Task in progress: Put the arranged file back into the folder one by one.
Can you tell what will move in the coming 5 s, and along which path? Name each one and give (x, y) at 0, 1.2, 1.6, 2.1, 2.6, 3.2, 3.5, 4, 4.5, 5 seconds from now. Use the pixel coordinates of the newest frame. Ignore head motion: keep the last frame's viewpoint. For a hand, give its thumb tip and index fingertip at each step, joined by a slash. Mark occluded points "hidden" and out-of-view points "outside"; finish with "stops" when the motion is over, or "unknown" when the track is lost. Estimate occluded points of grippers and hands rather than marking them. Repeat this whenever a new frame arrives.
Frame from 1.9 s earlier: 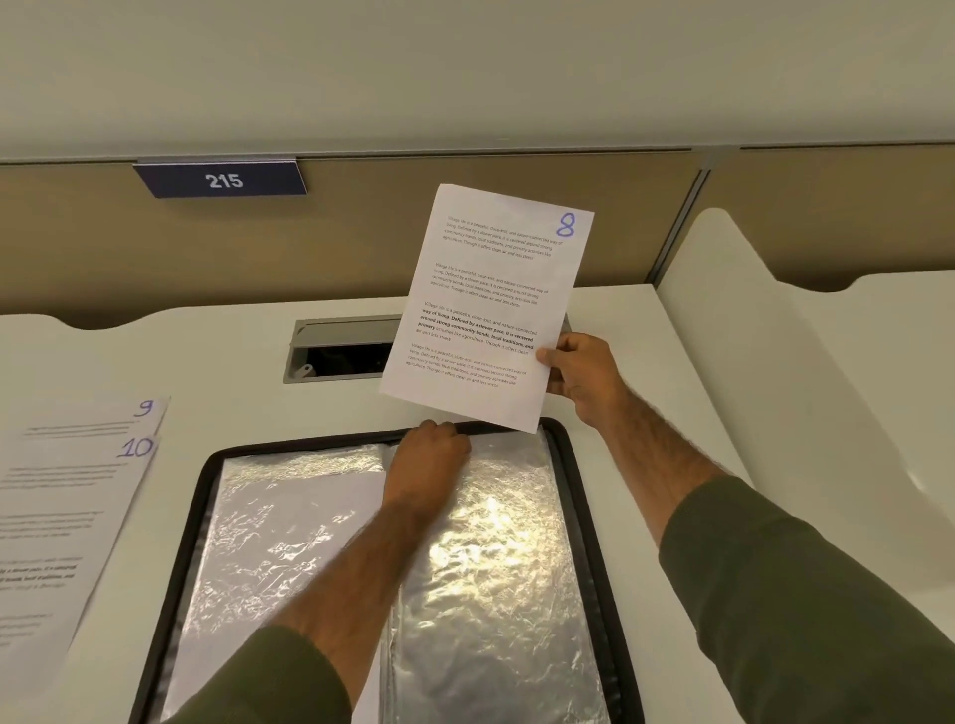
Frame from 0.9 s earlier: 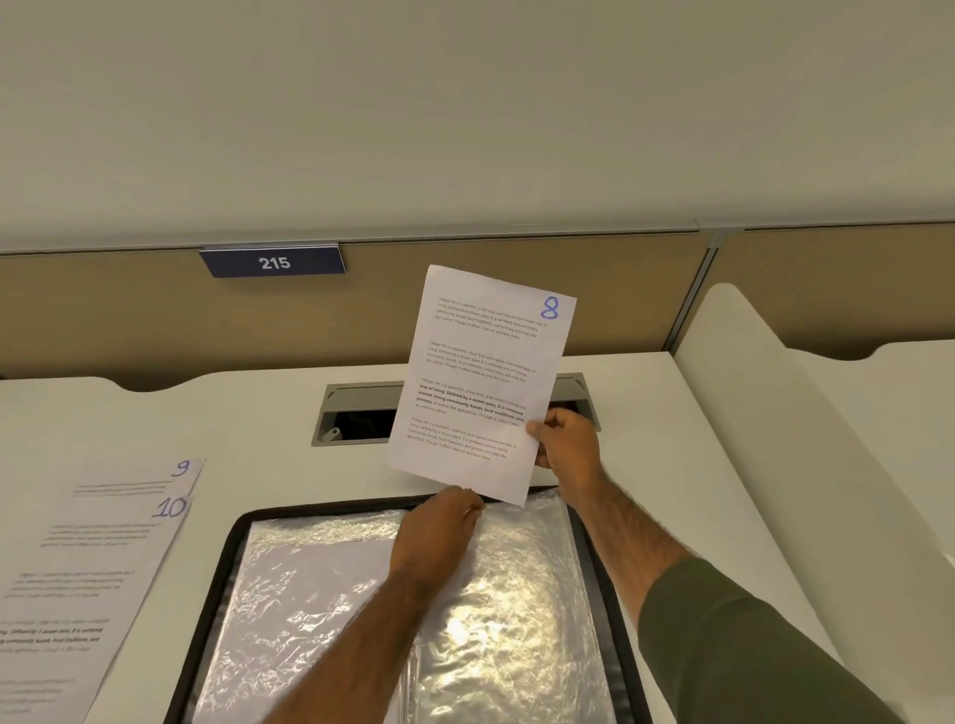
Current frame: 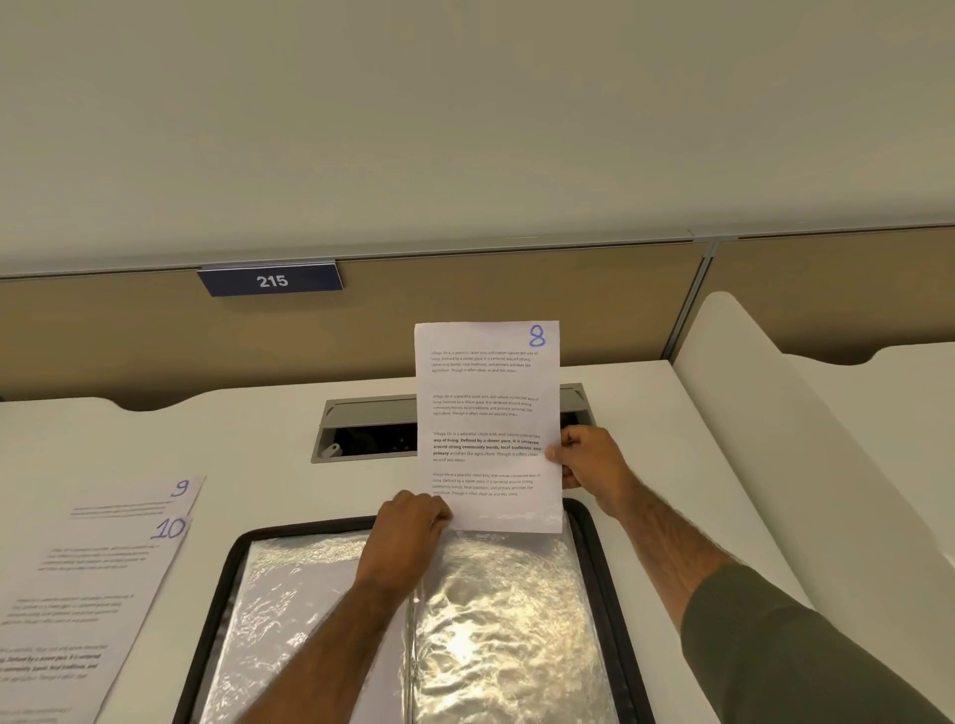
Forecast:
printed sheet numbered 8: (488, 427) (492, 532) (500, 566) (506, 608) (509, 647) (508, 645) (506, 657) (512, 677) (493, 702) (355, 661)
clear plastic folder sleeve: (504, 634) (507, 651) (507, 651) (507, 651) (507, 651) (509, 651) (508, 653) (514, 683) (491, 721) (326, 695)
left hand: (443, 512)/(452, 511) (419, 478)/(419, 472) (422, 483)/(419, 463) (420, 505)/(438, 487) (439, 529)/(452, 524) (448, 541)/(465, 525) (455, 539)/(461, 523) (446, 674)/(414, 605) outside/(347, 667) outside
right hand: (548, 454)/(547, 453) (531, 474)/(534, 477) (538, 483)/(544, 475) (554, 487)/(547, 469) (549, 507)/(544, 509) (560, 520)/(548, 520) (557, 522)/(550, 511) (592, 683)/(599, 690) outside outside

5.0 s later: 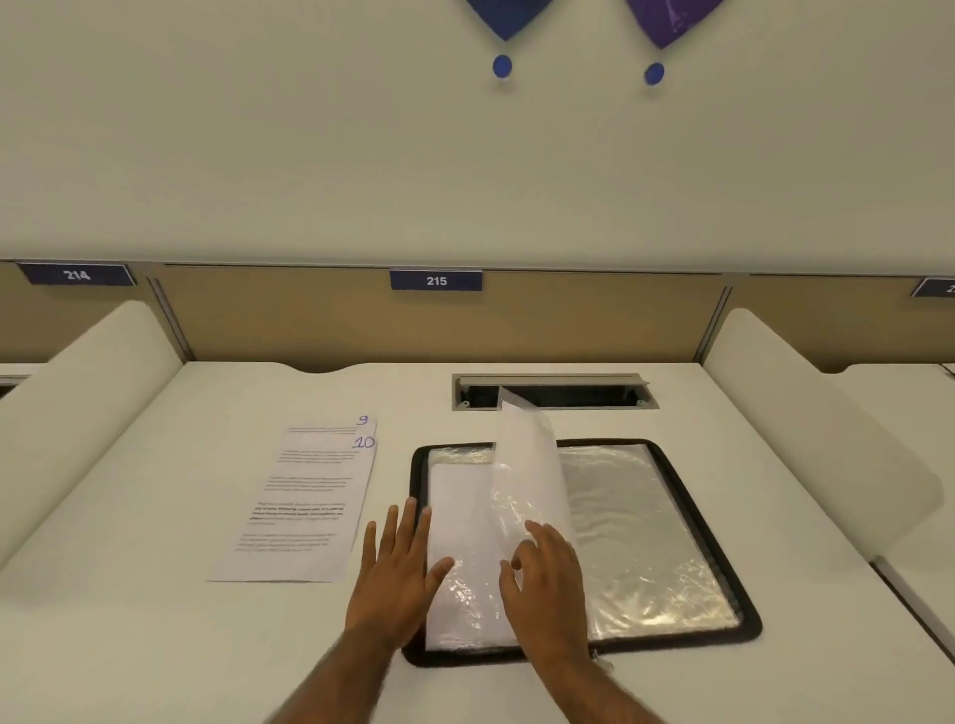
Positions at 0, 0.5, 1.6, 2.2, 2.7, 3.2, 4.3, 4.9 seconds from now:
printed sheet numbered 8: (530, 500) (497, 548) (467, 519) stops
printed sheet numbered 9: (328, 424) (328, 424) (328, 424) (319, 428) (320, 427) (339, 416) (402, 447) (427, 454)
clear plastic folder sleeve: (530, 500) (493, 544) (467, 513) stops
left hand: (438, 562)/(414, 516) (347, 586)/(325, 550) (249, 499)/(253, 460) (250, 519)/(254, 476) (249, 516)/(253, 473) (248, 517)/(251, 474) (233, 488)/(243, 462) (371, 440)/(379, 438)
right hand: (495, 589)/(505, 580) (403, 625)/(423, 624) (290, 531)/(321, 521) (342, 424)/(357, 411) (337, 412)/(354, 410) (367, 408)/(370, 415) (438, 449)/(432, 454) (472, 467)/(470, 470)

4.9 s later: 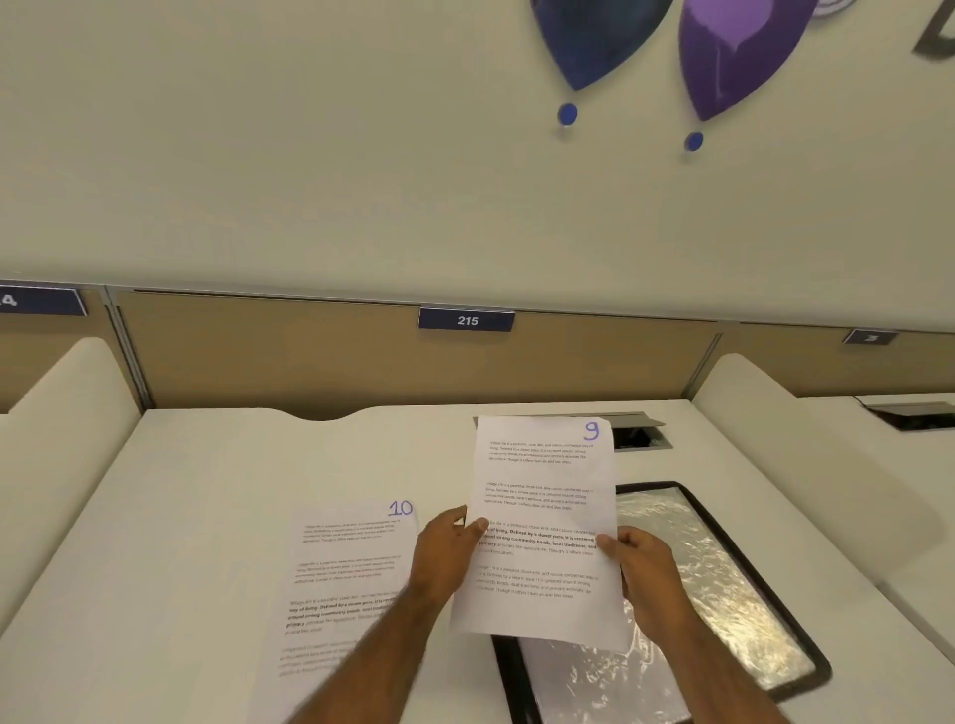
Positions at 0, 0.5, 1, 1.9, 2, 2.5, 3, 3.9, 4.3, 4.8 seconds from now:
printed sheet numbered 9: (543, 530) (663, 521) (733, 516) (710, 413) (701, 405) (671, 398) (675, 392) (680, 392) (695, 390) (680, 385)
clear plastic folder sleeve: (716, 585) (716, 585) (716, 585) (716, 585) (716, 585) (630, 602) (624, 600) (627, 608) (632, 598) (630, 599)
left hand: (483, 519)/(480, 513) (578, 521)/(589, 517) (638, 519)/(649, 511) (650, 513)/(641, 486) (646, 504)/(637, 483) (629, 494)/(630, 497) (637, 503)/(642, 505) (648, 493)/(649, 499) (651, 490)/(655, 494) (661, 496)/(660, 498)
right hand: (600, 543)/(597, 546) (690, 533)/(693, 539) (745, 529)/(740, 530) (718, 435)/(712, 428) (712, 429)/(706, 423) (685, 425)/(679, 421) (684, 420)/(681, 414) (689, 421)/(684, 416) (702, 418)/(698, 415) (685, 418)/(683, 411)

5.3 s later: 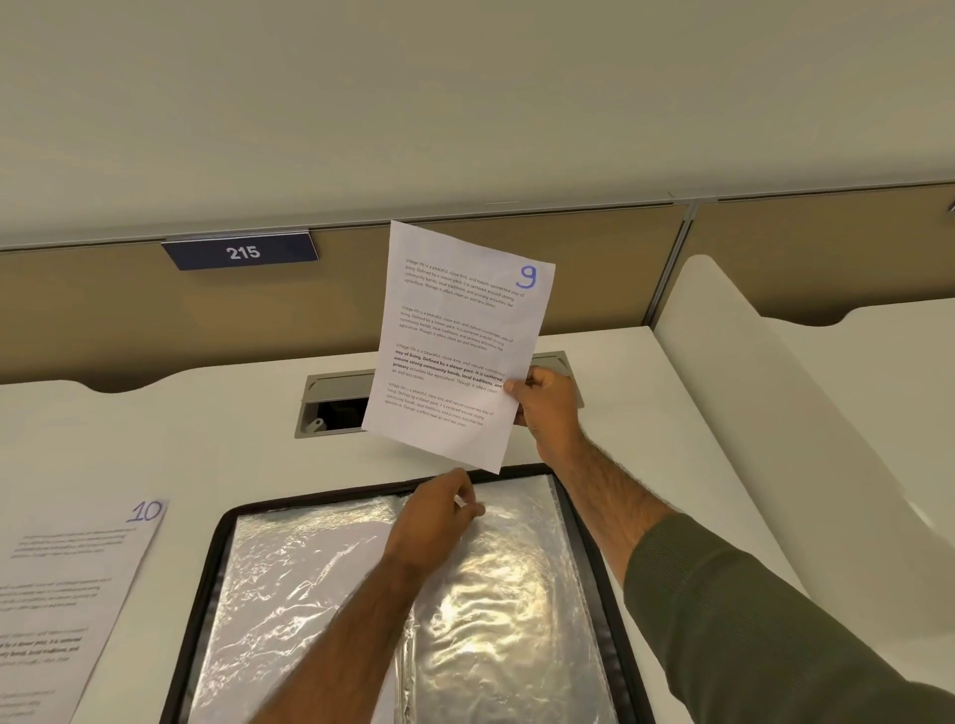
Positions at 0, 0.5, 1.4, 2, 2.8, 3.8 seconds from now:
printed sheet numbered 9: (458, 345) (475, 336) (470, 351) (469, 391) (458, 415) (472, 468)
left hand: (483, 505)/(473, 506) (480, 494)/(484, 499) (476, 484)/(490, 480) (454, 488)/(461, 487) (456, 489)/(459, 485) (411, 442)/(404, 430)
right hand: (505, 385)/(506, 374) (522, 379)/(522, 367) (519, 388)/(519, 379) (533, 405)/(527, 398) (520, 420)/(520, 417) (518, 436)/(518, 444)

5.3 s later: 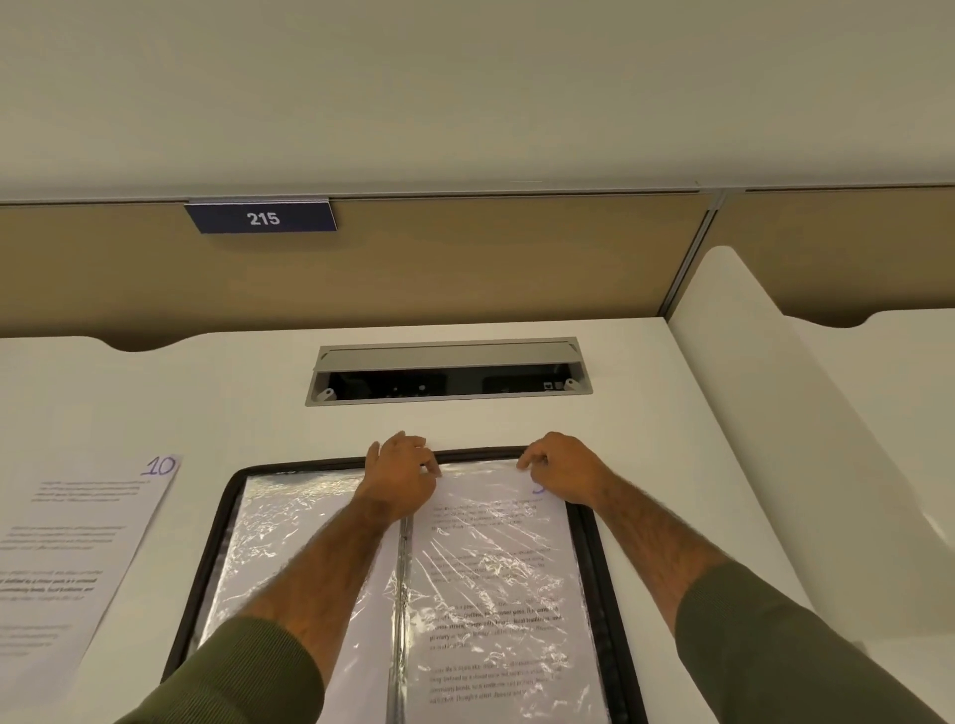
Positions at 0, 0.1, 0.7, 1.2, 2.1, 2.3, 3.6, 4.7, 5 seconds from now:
printed sheet numbered 9: (492, 585) (494, 585) (492, 586) (493, 594) (498, 593) (499, 596) (361, 585) stops
clear plastic folder sleeve: (495, 590) (495, 590) (496, 584) (495, 585) (499, 595) (498, 599) (360, 576) stops
left hand: (427, 473)/(441, 471) (431, 474)/(441, 470) (458, 476)/(456, 469) (463, 473)/(461, 472) (384, 621)/(361, 549) (335, 659)/(312, 585) (10, 720)/(10, 656) outside outside
right hand: (538, 466)/(521, 466) (531, 471)/(523, 465) (526, 482)/(533, 469) (515, 474)/(515, 465) (585, 658)/(592, 655) (569, 723)/outside outside outside/(110, 492) (53, 505)/(145, 454)

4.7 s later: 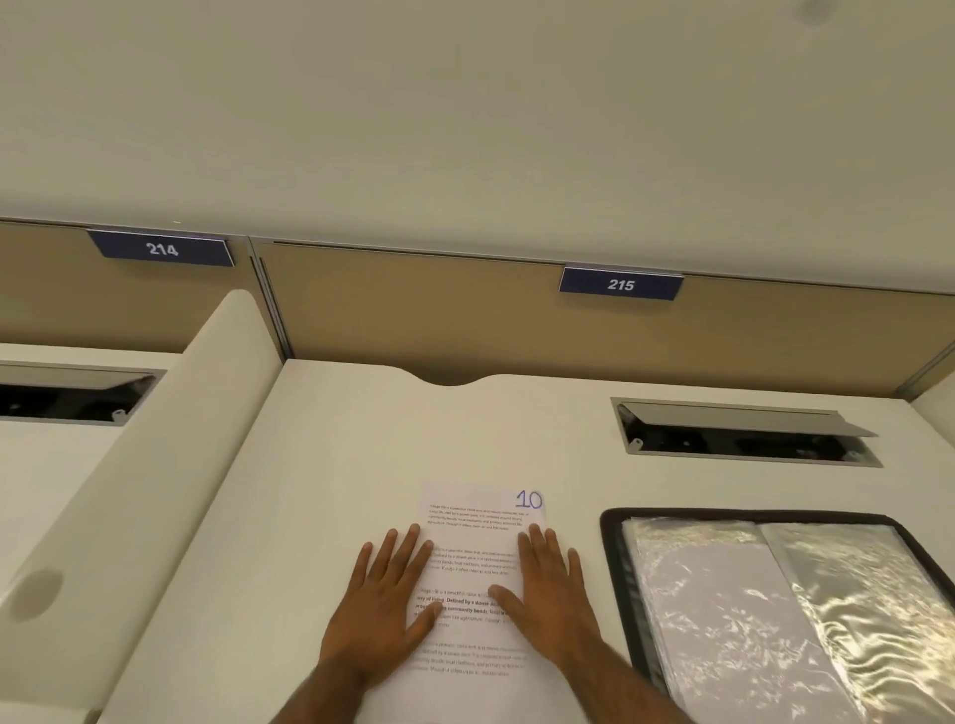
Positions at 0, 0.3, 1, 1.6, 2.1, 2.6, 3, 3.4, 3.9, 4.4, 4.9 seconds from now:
printed sheet numbered 10: (470, 597) (470, 597) (474, 592) (492, 580) (576, 602) (725, 604) (848, 623) (946, 632) outside (936, 449) (880, 407)
left hand: (435, 605)/(426, 544) (437, 600)/(428, 538) (433, 599)/(423, 538) (417, 545)/(420, 536) (503, 586)/(508, 604) (659, 585)/(668, 605) (775, 602)/(791, 620) (862, 607)/(877, 620) (883, 567)/(894, 578) (838, 552)/(825, 531) (813, 539)/(818, 539)
right hand: (496, 580)/(525, 522) (506, 531)/(529, 488) (507, 529)/(537, 500) (556, 583)/(552, 587) (654, 602)/(648, 607) (804, 607)/(793, 610) (925, 637)/(910, 628) outside outside outside (916, 442)/(914, 429)

